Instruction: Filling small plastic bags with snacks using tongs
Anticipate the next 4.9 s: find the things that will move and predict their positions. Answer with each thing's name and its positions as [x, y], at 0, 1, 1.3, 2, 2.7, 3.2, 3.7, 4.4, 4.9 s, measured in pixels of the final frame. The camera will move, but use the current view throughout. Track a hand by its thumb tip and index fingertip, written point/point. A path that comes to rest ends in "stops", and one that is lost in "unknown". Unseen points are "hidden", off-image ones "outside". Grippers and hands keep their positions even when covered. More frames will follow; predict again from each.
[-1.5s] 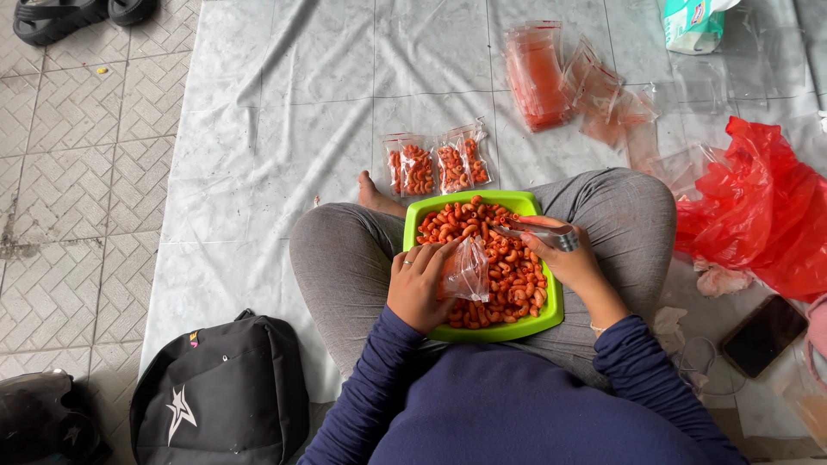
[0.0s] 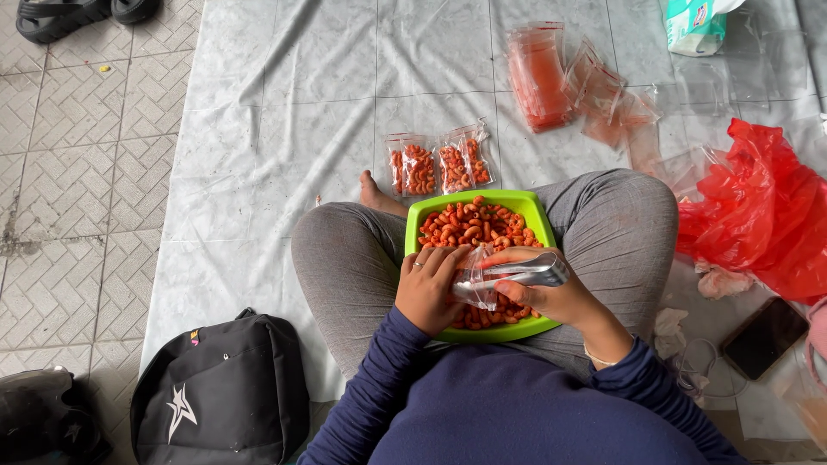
metal tongs: [514, 274] [541, 241] [530, 240] [572, 237] [520, 274] [558, 264] [562, 275] [571, 261] [570, 256]
small clear zip bag: [473, 280] [463, 271] [463, 272] [464, 270] [479, 282] [470, 276] [474, 279] [484, 288] [489, 295]
left hand: [466, 299]/[468, 248] [453, 298]/[454, 245] [454, 299]/[455, 244] [456, 297]/[455, 246] [470, 301]/[473, 252] [467, 298]/[466, 247] [467, 301]/[470, 250] [474, 307]/[480, 254] [480, 305]/[484, 257]
right hand: [491, 281]/[480, 260] [523, 247]/[526, 229] [513, 246]/[514, 224] [571, 237]/[553, 227] [498, 286]/[485, 267] [553, 276]/[522, 250] [551, 302]/[533, 266] [573, 278]/[545, 248] [582, 271]/[548, 247]

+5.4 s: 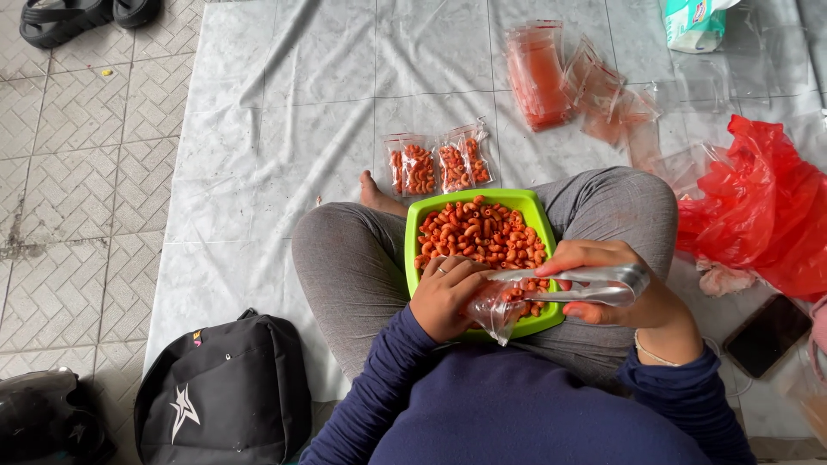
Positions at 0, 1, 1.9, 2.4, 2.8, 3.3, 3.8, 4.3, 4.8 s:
metal tongs: [569, 285] [600, 272] [548, 287] [603, 239] [562, 234] [545, 235] [544, 241] [588, 238] [551, 269]
small clear zip bag: [496, 306] [487, 301] [486, 302] [479, 292] [472, 288] stops
left hand: [492, 298]/[491, 276] [477, 303]/[491, 266] [487, 299]/[490, 269] [464, 298]/[478, 257] [471, 296]/[470, 258] stops
right hand: [561, 312]/[537, 275] [592, 281]/[585, 259] [515, 297]/[519, 276] [604, 237]/[595, 225] [549, 236]/[556, 223] [524, 240]/[526, 228] [524, 245]/[527, 231] [597, 234]/[570, 223] [540, 285]/[517, 257]

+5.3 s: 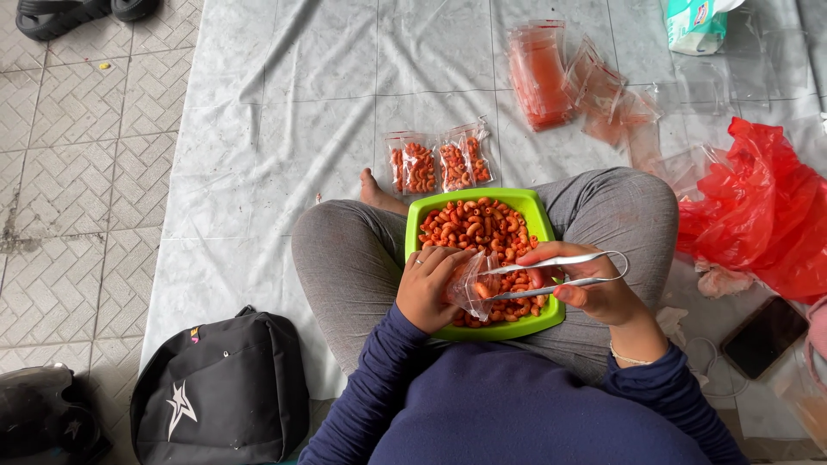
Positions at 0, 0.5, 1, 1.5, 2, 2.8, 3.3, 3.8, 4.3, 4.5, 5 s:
metal tongs: [553, 276] [557, 270] [583, 210] [559, 211] [556, 214] [550, 223] [590, 225] [539, 267] [586, 228] [561, 238] [529, 249]
right hand: [553, 295]/[521, 265] [553, 291]/[533, 257] [578, 207]/[580, 193] [552, 208]/[552, 201] [553, 210]/[552, 202] [540, 220]/[543, 214] [607, 216]/[581, 214] [517, 274]/[508, 256] [593, 226]/[575, 212] [545, 243]/[549, 228] [506, 256]/[513, 232]

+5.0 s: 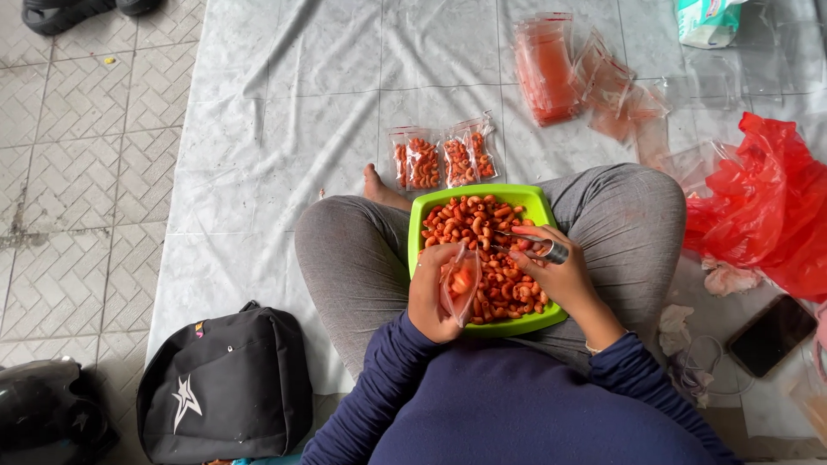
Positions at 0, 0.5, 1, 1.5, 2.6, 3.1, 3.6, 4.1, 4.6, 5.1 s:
metal tongs: [531, 245] [536, 246] [584, 220] [580, 233] [531, 253] [555, 234] [549, 245] [540, 253] [572, 259] [572, 259]
small clear zip bag: [459, 282] [468, 275] [457, 260] [470, 295] [465, 309] [453, 289] [457, 282] [459, 288] [465, 282] [476, 292]
left hand: [470, 299]/[463, 248] [479, 288]/[476, 246] [473, 280]/[475, 238] [480, 300]/[495, 260] [483, 307]/[496, 272] [452, 247]/[465, 233] [439, 239]/[448, 224] [474, 291]/[469, 244] [473, 266]/[467, 243] [492, 315]/[481, 257]
right hand: [508, 253]/[515, 229] [508, 252]/[512, 233] [590, 212]/[572, 210] [591, 218]/[553, 215] [536, 246]/[507, 243] [546, 237]/[540, 216] [575, 251]/[579, 239] [567, 266]/[579, 247] [532, 249]/[529, 233] [498, 255]/[496, 257]

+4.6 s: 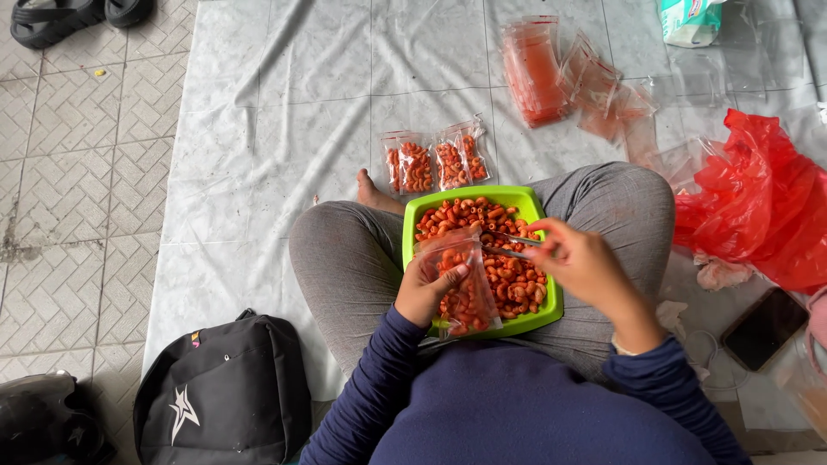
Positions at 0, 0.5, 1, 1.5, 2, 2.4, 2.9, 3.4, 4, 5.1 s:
small clear zip bag: [463, 283] [474, 293] [480, 292] [481, 288] [473, 293] [467, 297] [469, 296] [472, 295] [475, 303] [481, 302]
left hand: [470, 267]/[463, 244] [490, 315]/[478, 258] [496, 317]/[486, 249] [501, 321]/[499, 258] [467, 259]/[474, 250] [466, 260]/[466, 256] [458, 257]/[461, 254] [477, 265]/[476, 260] [467, 266]/[462, 271] [475, 268]/[466, 257]
right hand: [528, 249]/[526, 233] [495, 256]/[493, 257] [502, 252]/[500, 251] [505, 253]/[505, 253] [495, 260]/[495, 262] [489, 265]/[488, 266] [484, 270]/[487, 266] [489, 262]/[491, 268] [487, 269]/[486, 267] [491, 267]/[496, 269]

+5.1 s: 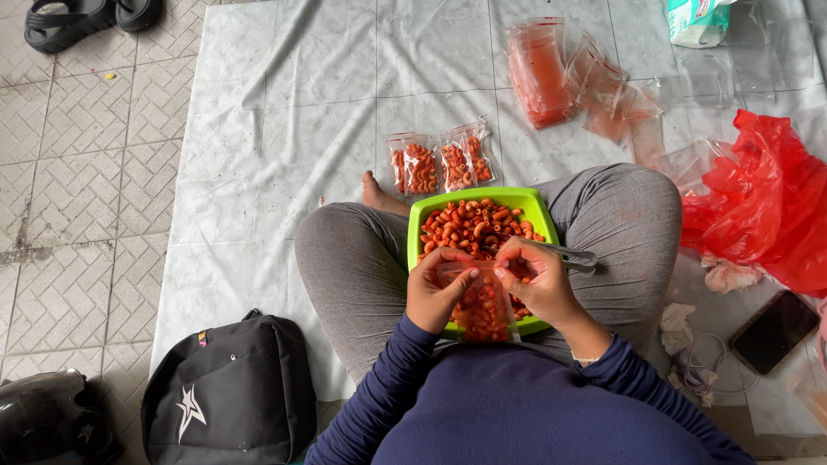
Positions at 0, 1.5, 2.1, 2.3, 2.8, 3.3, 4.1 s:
left hand: [477, 268]/[468, 257] [491, 279]/[486, 273] [486, 277]/[481, 279] [488, 282]/[483, 281] [489, 279]/[484, 282] [473, 272]/[470, 270] [482, 271]/[473, 271]

